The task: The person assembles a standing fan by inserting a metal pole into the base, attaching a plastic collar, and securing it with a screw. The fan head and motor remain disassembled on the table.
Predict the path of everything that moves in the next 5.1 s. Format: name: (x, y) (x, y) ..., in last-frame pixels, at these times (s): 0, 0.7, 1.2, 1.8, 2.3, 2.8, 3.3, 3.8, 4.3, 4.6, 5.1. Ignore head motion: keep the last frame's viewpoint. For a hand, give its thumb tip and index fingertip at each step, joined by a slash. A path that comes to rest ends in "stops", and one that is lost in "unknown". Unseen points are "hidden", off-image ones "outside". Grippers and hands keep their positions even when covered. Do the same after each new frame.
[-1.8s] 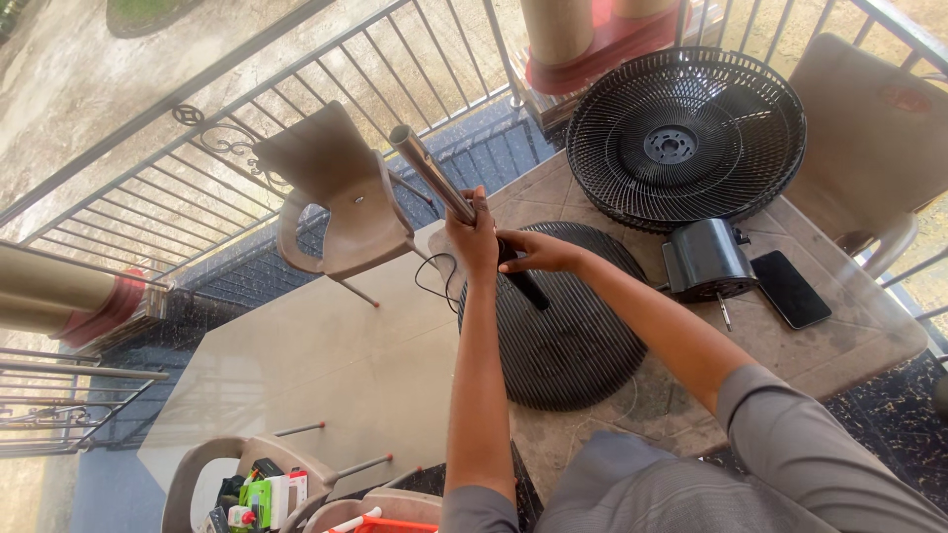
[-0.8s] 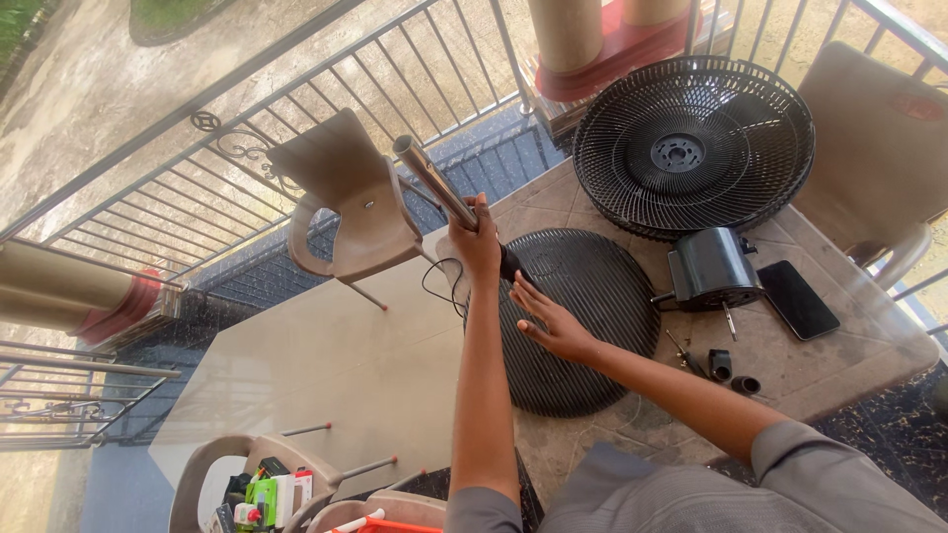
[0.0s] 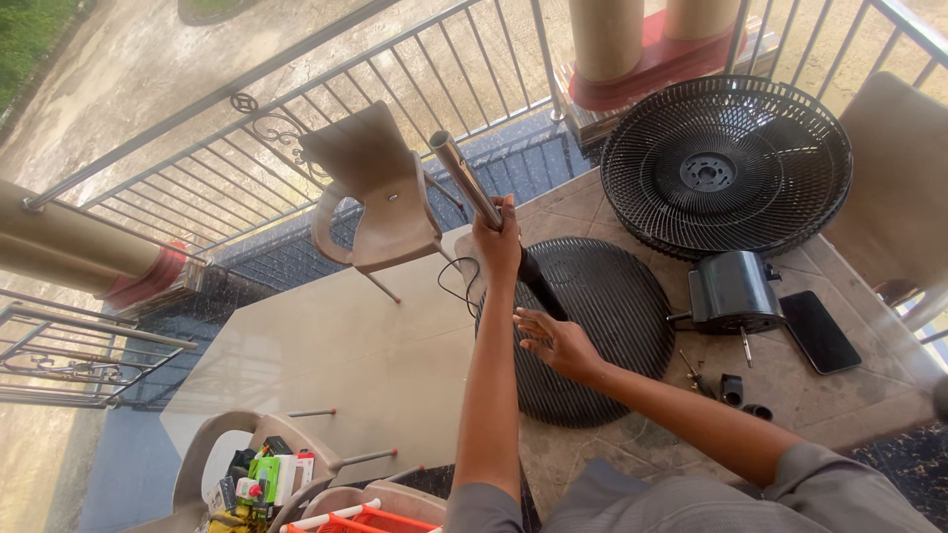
chrome metal pole: (471, 187) (466, 190) (460, 192) (468, 200) (476, 214) (474, 215) (462, 213) (464, 219) stops
left hand: (510, 198)/(508, 208) (506, 201)/(504, 211) (504, 201)/(501, 209) (470, 186)/(466, 176) (488, 194)/(490, 217) (490, 197)/(488, 219) (481, 188)/(487, 207) (499, 214)/(503, 233) (497, 217)/(501, 233) (493, 216)/(497, 228) (500, 215)/(503, 238)
right hand: (525, 331)/(523, 301) (519, 287)/(533, 254) (520, 266)/(503, 244) (523, 274)/(507, 255) (518, 289)/(511, 256) (522, 289)/(509, 260) (509, 292)/(525, 263) (520, 294)/(511, 268) (527, 288)/(507, 264) (521, 289)/(522, 260) (515, 287)/(512, 263)

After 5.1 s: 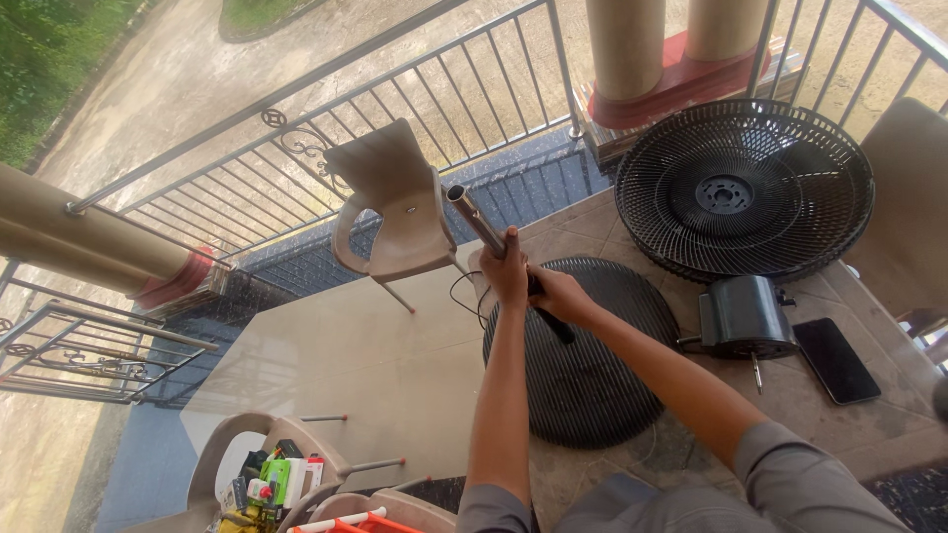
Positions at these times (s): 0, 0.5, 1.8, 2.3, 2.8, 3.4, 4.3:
chrome metal pole: (483, 230) (480, 231) (474, 224) (469, 226) (464, 228) (490, 233) (499, 231)
right hand: (526, 299)/(525, 275) (522, 305)/(514, 290) (508, 295)/(504, 276) (803, 333)/(821, 304) (753, 313)/(766, 297) (534, 310)/(519, 289) (522, 286)/(520, 280)

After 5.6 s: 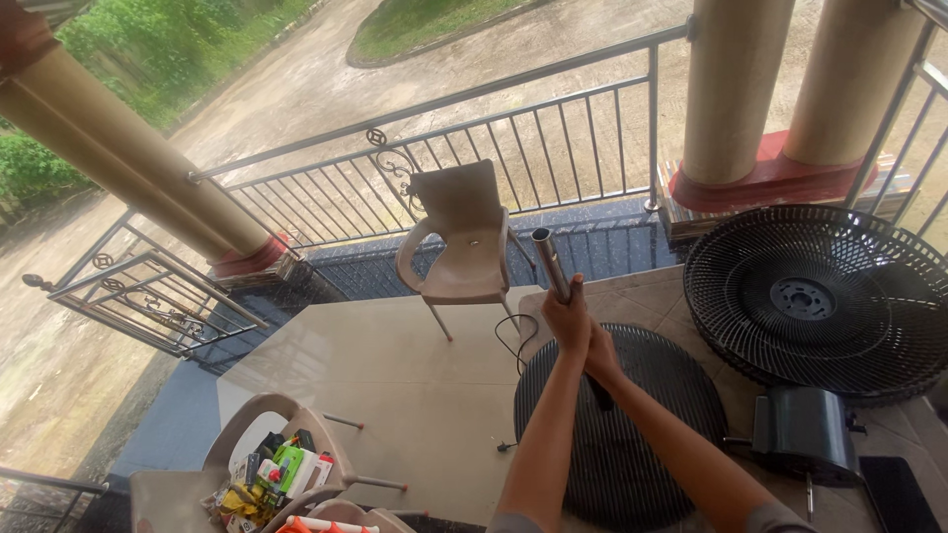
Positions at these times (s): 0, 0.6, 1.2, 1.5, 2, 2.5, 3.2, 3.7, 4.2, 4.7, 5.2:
chrome metal pole: (557, 275) (559, 280) (559, 278) (557, 279) (559, 277) (553, 280) (554, 276) (586, 282) stops
black pole locking collar: (587, 346) (590, 344) (587, 341) (586, 350) (586, 347) (583, 353) (606, 350) stops
left hand: (579, 276)/(576, 301) (584, 285)/(581, 305) (584, 283)/(581, 305) (581, 284)/(581, 303) (584, 279)/(583, 302) (578, 280)/(578, 299) (586, 278)/(577, 298) (563, 329)/(539, 300) outside outside (573, 501)/(560, 452)
right hand: (565, 342)/(571, 320) (565, 340)/(567, 332) (575, 354)/(567, 338) (563, 338)/(567, 329) (563, 339)/(558, 327) (563, 332)/(570, 314) (663, 507)/(669, 484) (706, 523)/(701, 514) outside/(713, 526) outside outside

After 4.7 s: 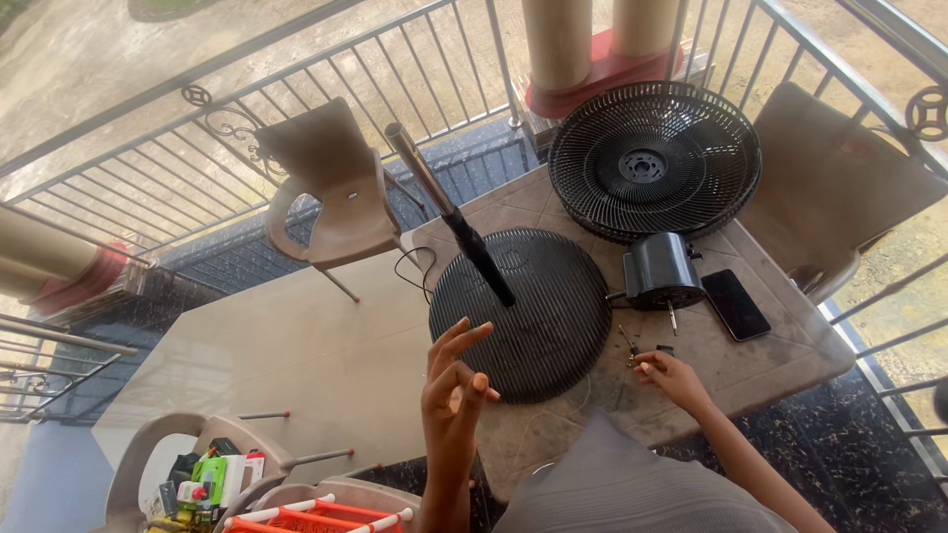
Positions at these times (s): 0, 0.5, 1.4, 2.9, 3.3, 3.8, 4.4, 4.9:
black plastic connector sleeve: (664, 352) (664, 352) (603, 307) (462, 208) (463, 211) (414, 149) (412, 158) (414, 159)
left hand: (488, 370)/(490, 393) (478, 359)/(460, 330) (484, 334)/(469, 317) (469, 353)/(457, 342) (467, 333)/(456, 319) (436, 144)/(417, 138) (429, 136)/(434, 159) (428, 134)/(435, 162)
right hand: (641, 363)/(635, 355) (704, 370)/(699, 362) (605, 320)/(606, 296) (457, 229)/(464, 203) (457, 231)/(463, 204) (477, 256)/(483, 226) (473, 248)/(472, 217) (466, 257)/(469, 216)

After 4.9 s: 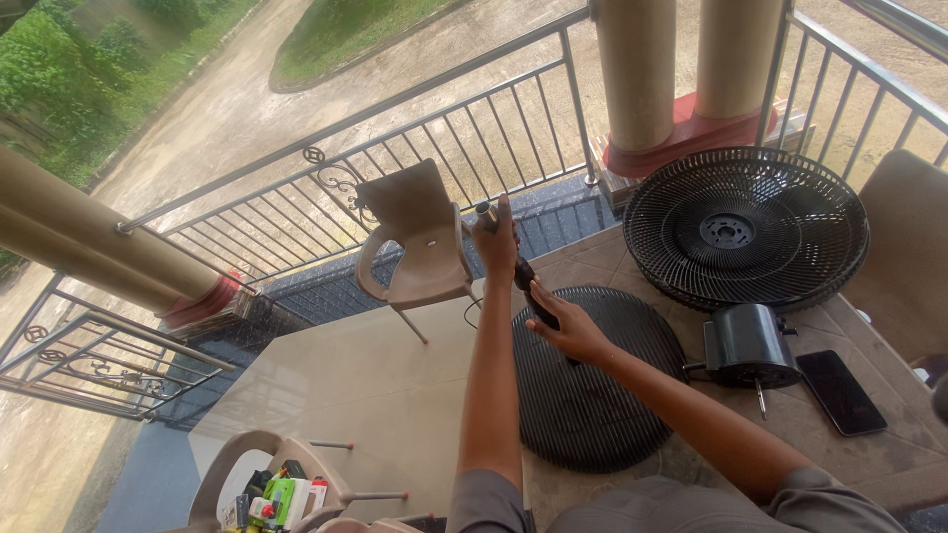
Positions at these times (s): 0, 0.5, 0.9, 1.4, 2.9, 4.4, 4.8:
black plastic connector sleeve: (487, 221) (488, 221) (487, 222) (493, 228) (526, 273) stops
left hand: (503, 199)/(507, 225) (502, 200)/(508, 226) (503, 201)/(510, 226) (515, 214)/(501, 215) (530, 273)/(522, 265) (531, 272)/(522, 258) (521, 271)/(520, 256)
right hand: (530, 318)/(536, 277) (522, 289)/(526, 255) (538, 280)/(539, 248) (555, 310)/(551, 281) (579, 486)/(536, 470) (500, 258)/(505, 213) (509, 252)/(512, 233)

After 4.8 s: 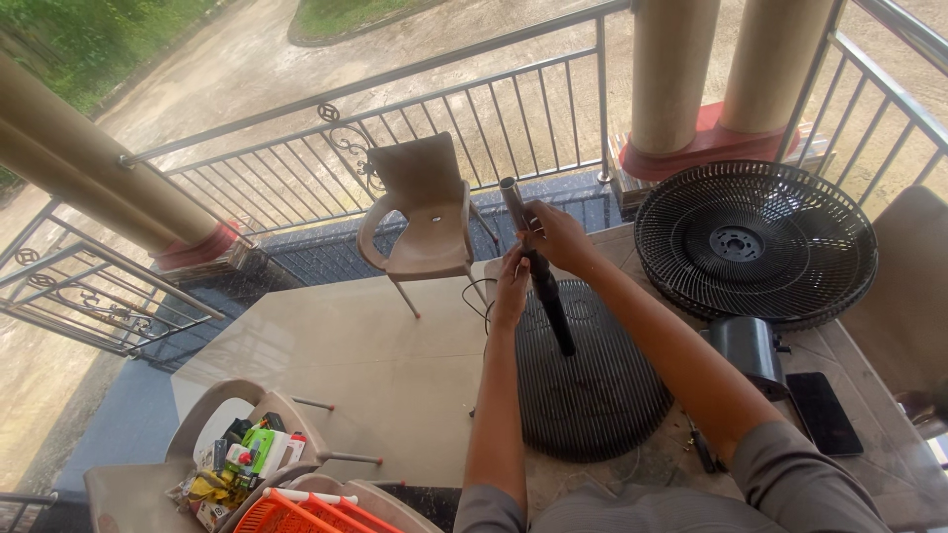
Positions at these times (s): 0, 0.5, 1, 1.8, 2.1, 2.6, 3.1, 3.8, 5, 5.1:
left hand: (528, 258)/(528, 243) (531, 262)/(524, 245) (546, 270)/(539, 257) (548, 270)/(530, 258) (542, 271)/(535, 254) (543, 271)/(537, 258) (553, 272)/(546, 255) (550, 264)/(547, 252) stops
right hand: (519, 236)/(525, 217) (498, 216)/(508, 208) (493, 209)/(504, 208) (487, 203)/(506, 221) (490, 203)/(507, 221) (491, 203)/(506, 222) (490, 216)/(507, 222) (495, 205)/(507, 206) (482, 198)/(491, 203) (483, 193)/(492, 197)

